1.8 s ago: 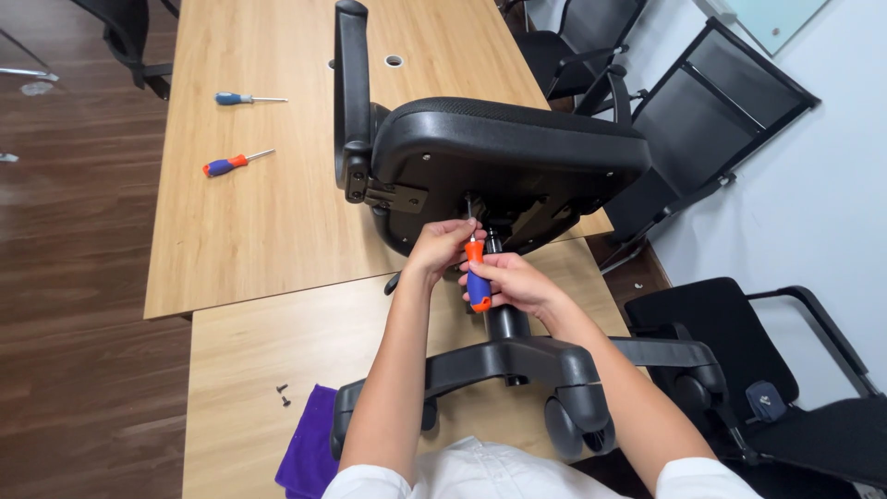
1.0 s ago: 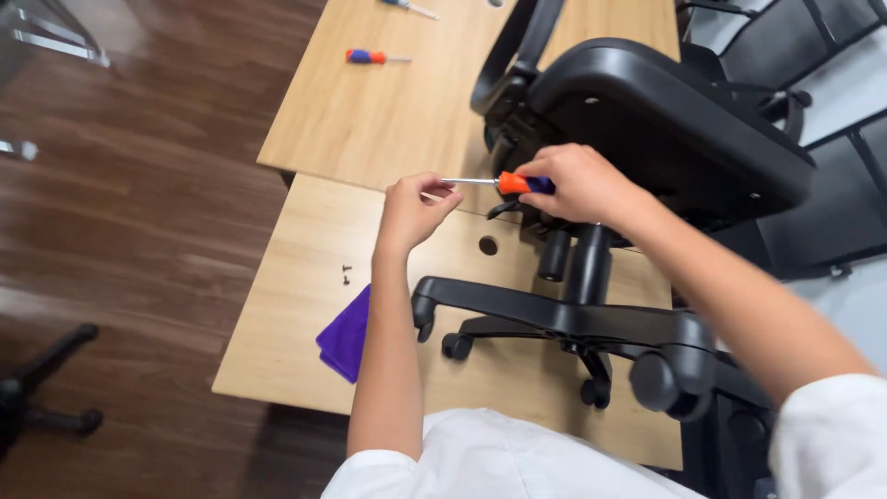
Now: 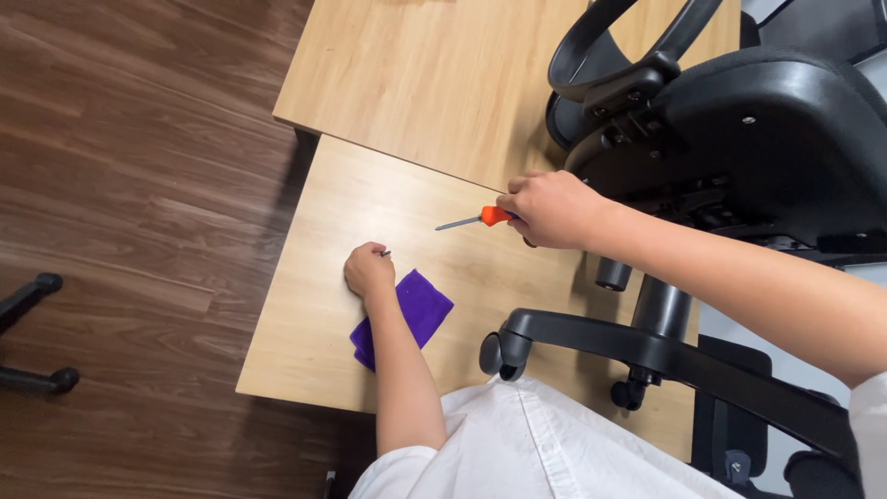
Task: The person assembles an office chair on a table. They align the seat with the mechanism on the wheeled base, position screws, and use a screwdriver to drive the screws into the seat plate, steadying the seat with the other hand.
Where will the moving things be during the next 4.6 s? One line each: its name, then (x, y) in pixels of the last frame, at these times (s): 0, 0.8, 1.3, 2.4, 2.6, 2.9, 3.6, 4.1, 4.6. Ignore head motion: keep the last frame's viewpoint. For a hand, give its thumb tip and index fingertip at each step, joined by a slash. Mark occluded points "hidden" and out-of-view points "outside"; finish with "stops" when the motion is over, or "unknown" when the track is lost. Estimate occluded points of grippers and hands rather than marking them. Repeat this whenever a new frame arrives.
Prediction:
orange and blue screwdriver: (492, 216) (667, 231) (724, 259) (704, 224) (702, 215) (657, 193) (593, 262) (569, 265) (564, 260)
small black screw: (385, 254) (612, 215) (653, 223) (643, 186) (647, 181) (625, 159) hidden hidden (569, 222)
left hand: (379, 257)/(380, 249) (606, 217)/(603, 209) (652, 223)/(643, 218) (649, 191)/(639, 183) (650, 184)/(641, 176) (625, 168)/(620, 162) (574, 202)/(571, 203) (574, 213)/(571, 218) (567, 216)/(568, 223)
right hand: (518, 223)/(507, 210) (676, 255)/(678, 233) (725, 278)/(728, 263) (711, 253)/(716, 230) (703, 243)/(712, 227) (644, 225)/(663, 213) (576, 266)/(591, 276) (557, 271)/(569, 283) (556, 265)/(567, 267)

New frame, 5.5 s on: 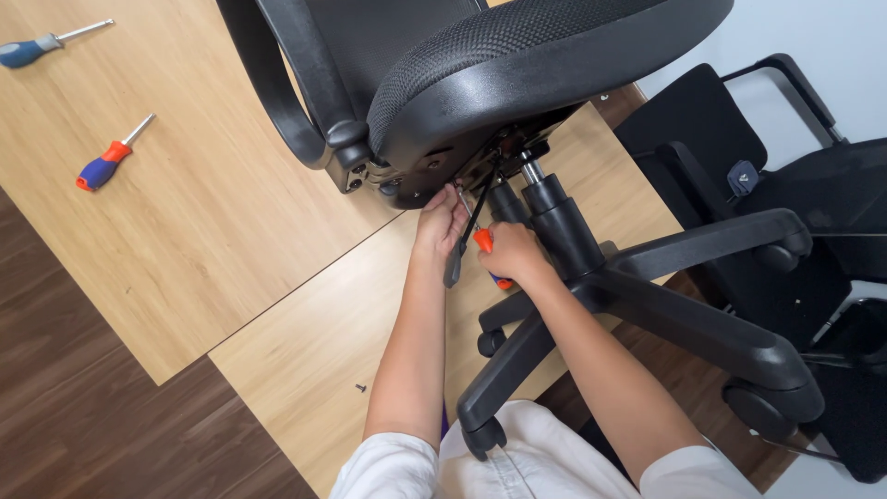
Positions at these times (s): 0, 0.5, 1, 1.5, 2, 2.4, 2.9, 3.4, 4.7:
left hand: (451, 185)/(460, 182) (450, 182)/(462, 181) (450, 183)/(463, 182) (464, 195)/(466, 186) (466, 194)/(471, 187) (467, 193)/(466, 188) (481, 224)/(483, 203) (490, 227)/(486, 214) (479, 228)/(482, 202)
right hand: (484, 254)/(491, 238) (482, 252)/(492, 237) (480, 247)/(488, 234) (480, 247)/(492, 220) (483, 240)/(483, 236) (481, 242)/(486, 233) (480, 250)/(499, 230) (477, 249)/(497, 232) (488, 246)/(494, 222)

